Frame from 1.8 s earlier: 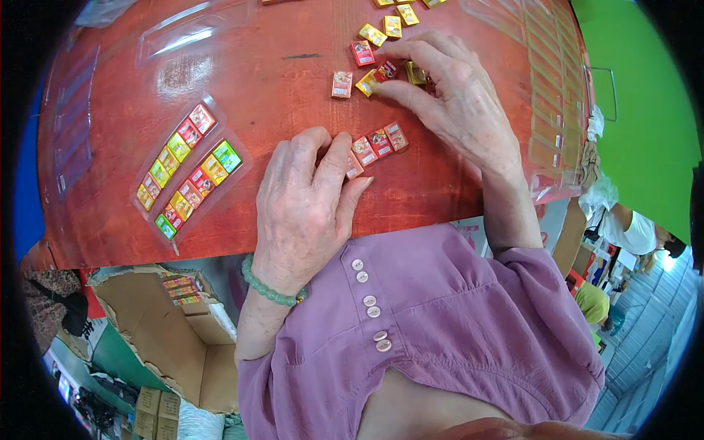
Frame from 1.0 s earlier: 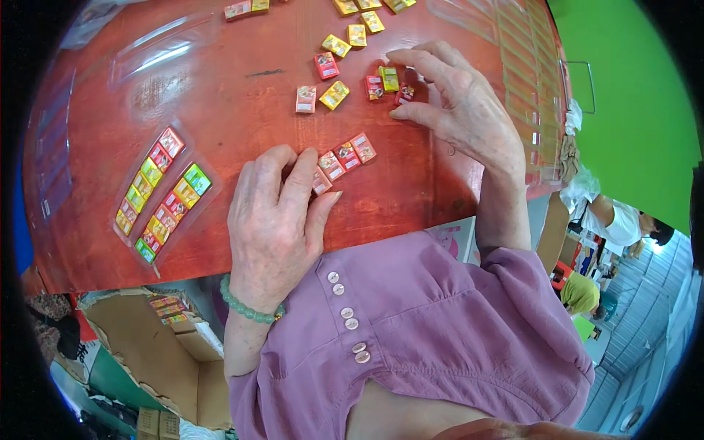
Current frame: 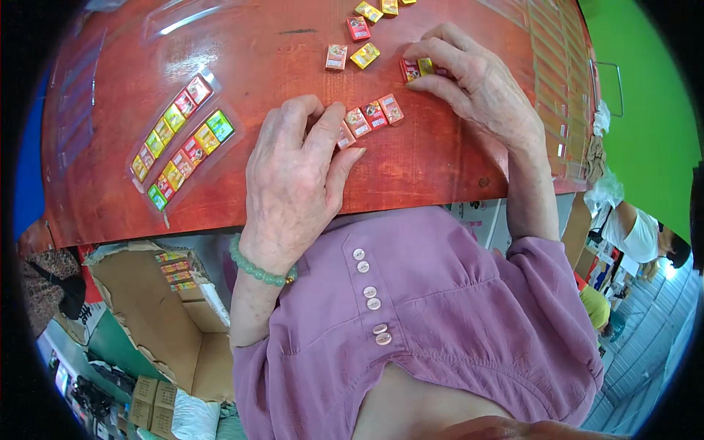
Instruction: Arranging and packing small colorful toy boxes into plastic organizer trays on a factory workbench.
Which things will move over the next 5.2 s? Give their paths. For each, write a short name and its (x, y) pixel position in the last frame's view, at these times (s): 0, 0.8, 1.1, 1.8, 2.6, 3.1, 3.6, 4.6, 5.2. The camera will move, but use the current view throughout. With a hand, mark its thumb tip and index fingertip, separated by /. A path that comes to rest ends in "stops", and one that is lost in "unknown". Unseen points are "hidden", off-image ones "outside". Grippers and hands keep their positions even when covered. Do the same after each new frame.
row of pink and red toy boxes: (366, 119) (352, 123) (357, 120) (360, 118) (315, 130) (242, 144) (274, 157) (276, 145) (291, 137)
red toy box: (410, 69) (398, 106) (393, 103) (397, 102) (352, 115) (332, 80) (334, 125) hidden hidden
yellow-green toy box: (426, 67) (414, 103) (409, 96) (412, 101) hidden hidden (349, 125) hidden hidden
left hand: (347, 152)/(338, 109) (348, 145)/(345, 111) (346, 145)/(340, 113) (347, 143)/(341, 113) (299, 151)/(284, 121) (245, 162)/(228, 138) (278, 177)/(260, 154) (282, 167)/(259, 138) (298, 152)/(279, 127)
right hand: (417, 82)/(410, 57) (396, 125)/(389, 91) (399, 125)/(385, 77) (419, 113)/(397, 86) (372, 129)/(351, 96) (343, 103)/(332, 77) (338, 156)/(325, 106) (335, 146)/(314, 101) (329, 153)/(309, 119)

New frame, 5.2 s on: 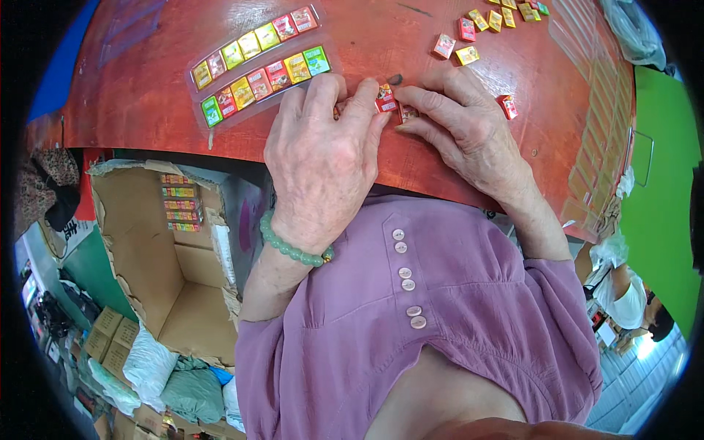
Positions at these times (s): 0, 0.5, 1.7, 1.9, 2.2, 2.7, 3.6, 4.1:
row of pink and red toy boxes: (376, 101) (373, 110) (394, 104) (401, 115) outside outside outside outside
red toy box: hidden (426, 114) hidden hidden outside outside outside outside
yellow-green toy box: hidden (441, 125) hidden hidden outside hidden hidden hidden
left hand: (376, 118)/(370, 87) (379, 134)/(372, 87) (389, 121)/(385, 89) (393, 127)/(388, 96) (303, 2)/outside outside outside outside
right hand: (403, 130)/(399, 92) (415, 143)/(420, 81) (413, 140)/(417, 105) (414, 142)/(420, 107) outside outside outside (350, 9)/outside

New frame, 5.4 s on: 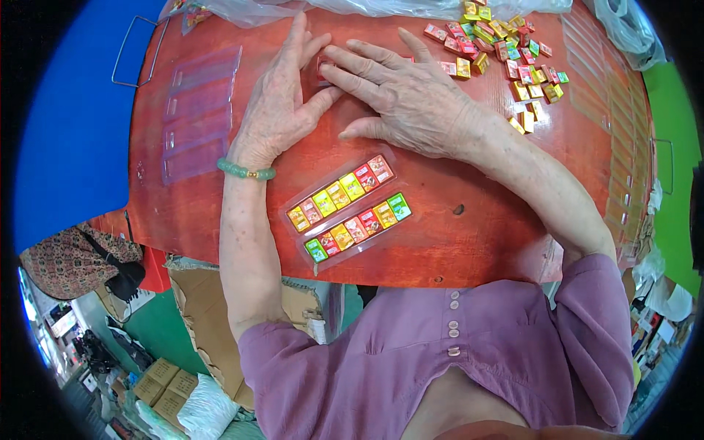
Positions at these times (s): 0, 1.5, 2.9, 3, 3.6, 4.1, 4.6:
clear tray of toy boxes with green ends: (357, 228) (357, 228) (357, 228) (357, 228) (355, 225) (344, 225) (343, 227)
clear tray of yellow and pink toy boxes: (340, 194) (340, 194) (334, 183) (331, 178) (354, 220) (343, 221) (343, 222)
clear plastic tray: (366, 73) (306, 133) (330, 172) (328, 168) (354, 211) (343, 212) (344, 215)
row of pink and red toy boxes: hidden (298, 135) (318, 177) (315, 174) (340, 214) (333, 216) hidden
red toy box: hidden (326, 115) (358, 152) (357, 148) (380, 193) (369, 191) (371, 199)
yellow-green toy box: hidden (341, 105) (374, 143) (373, 139) (395, 186) (383, 182) (384, 190)
left hand: (338, 88)/(302, 11) (279, 172)/(256, 140) (284, 199)/(264, 180) (281, 196)/(262, 177) (307, 236)/(286, 213) (309, 240)/(284, 214) (387, 238)/(326, 178)
right hand: (348, 132)/(328, 64) (495, 180)/(490, 150) (379, 139)/(374, 112) (377, 135)/(371, 108) (404, 177)/(406, 163) (386, 172)/(379, 139) (194, 159)/(189, 88)

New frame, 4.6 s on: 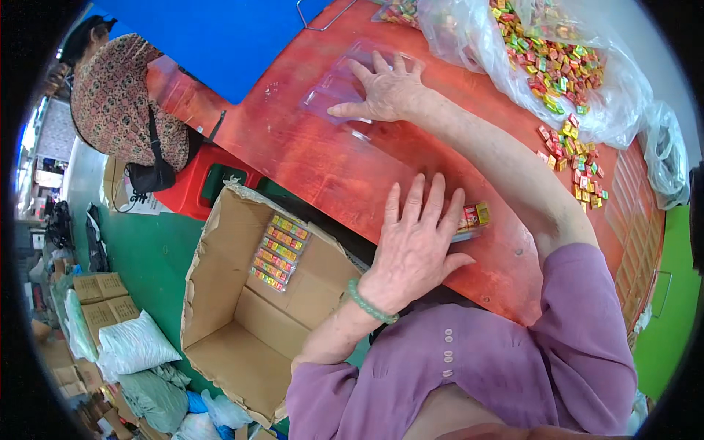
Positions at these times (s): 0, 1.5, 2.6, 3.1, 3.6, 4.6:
clear tray of toy boxes with green ends: (445, 227) (328, 101) (332, 113) stops
clear tray of yellow and pink toy boxes: (445, 223) (325, 98) (330, 110) stops
clear plastic tray: (445, 220) (326, 97) (330, 108) stops
red toy box: hidden (570, 277) hidden hidden (570, 250) (557, 258)
yellow toy box: hidden (554, 239) (552, 234) (545, 246) (537, 257) (536, 257)
yellow toy box: hidden (574, 219) (574, 219) (567, 246) (568, 254) (558, 253)
clear plastic tray: (336, 113) (443, 256) stops
clear plastic tray: (352, 92) (454, 228) (460, 229) stops
clear plastic tray: (368, 73) (468, 202) stops
clear plastic tray: (383, 55) (483, 177) stops
left hand: (461, 254)/(453, 186) (345, 105)/(310, 72) (538, 250)/(550, 231) (530, 269)/(543, 256) (529, 276)/(539, 255) (537, 267)/(545, 252)
right hand: (332, 115)/(353, 62) (444, 260)/(457, 193) (568, 234)/(571, 222) (562, 243)/(561, 229) (565, 258)/(568, 234) (553, 260)/(559, 243)

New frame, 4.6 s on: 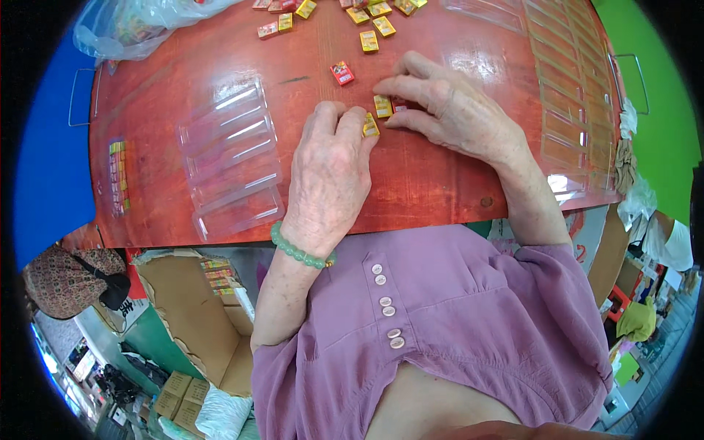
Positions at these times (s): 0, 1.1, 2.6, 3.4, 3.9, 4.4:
red toy box: (400, 109) (382, 117) stops
yellow toy box: (370, 126) (356, 131) (357, 125) (354, 123) hidden hidden
yellow toy box: (383, 106) (368, 124) (371, 118) (367, 118) (377, 117) (375, 119)
red toy box: (342, 74) (342, 74) (358, 59) (393, 105) (396, 103) (424, 128)
pair of yellow toy boxes: (376, 34) (376, 34) (380, 53) (414, 96) (415, 95) (426, 99)
left hand: (368, 141)/(361, 118) (356, 145)/(345, 117) (355, 63)/(353, 42) (356, 140)/(341, 117) (375, 135)/(365, 108) (373, 130)/(367, 109)
right hand: (393, 116)/(385, 91) (389, 124)/(372, 98) (375, 72)/(358, 49) (399, 124)/(391, 89) (403, 115)/(391, 87) (443, 137)/(416, 119)

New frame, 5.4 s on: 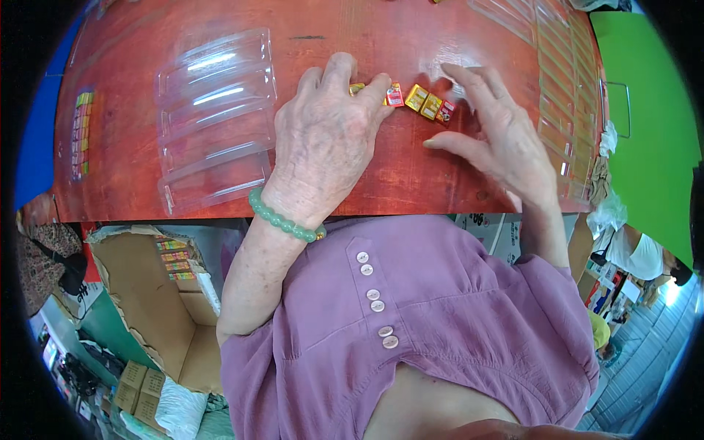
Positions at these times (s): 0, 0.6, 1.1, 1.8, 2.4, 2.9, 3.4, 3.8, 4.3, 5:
red toy box: (394, 95) (412, 97) (275, 152) (218, 167) (227, 163) (222, 196) (164, 202) hidden hidden hidden
yellow toy box: hidden hidden hidden (205, 169) (213, 167) (211, 197) (158, 207) hidden hidden hidden
pair of yellow toy boxes: (424, 102) (422, 99) (287, 149) (236, 167) (242, 162) (239, 197) (178, 193) hidden hidden hidden
clear plastic tray: (216, 187) (216, 187) (216, 187) (208, 178) (214, 172) (210, 205) (160, 204) (119, 143) (108, 140) (108, 140)
clear plastic tray: (217, 145) (217, 145) (217, 145) (217, 145) (217, 145) (201, 156) (211, 133) (216, 125) (224, 149) (239, 142)
clear plastic tray: (217, 101) (217, 101) (217, 101) (217, 101) (217, 101) (217, 101) (217, 101) (217, 101) (234, 80) (248, 92)
yellow toy box: hidden hidden hidden hidden hidden hidden hidden hidden outside (405, 77)
left hand: (383, 110)/(380, 85) (384, 106)/(390, 85) (255, 174)/(255, 141) (204, 190)/(176, 163) (238, 206)/(191, 166) (221, 217)/(192, 188) (165, 221)/(148, 205) (128, 170)/(114, 168) (254, 126)/(215, 82) (373, 67)/(395, 33)
right hand: (441, 136)/(440, 67) (428, 114)/(421, 83) (305, 156)/(295, 126) (243, 192)/(240, 157) (296, 221)/(247, 155) (279, 234)/(238, 192) (271, 217)/(224, 150) (264, 204)/(228, 136) (381, 36)/outside (417, 83)/(412, 52)

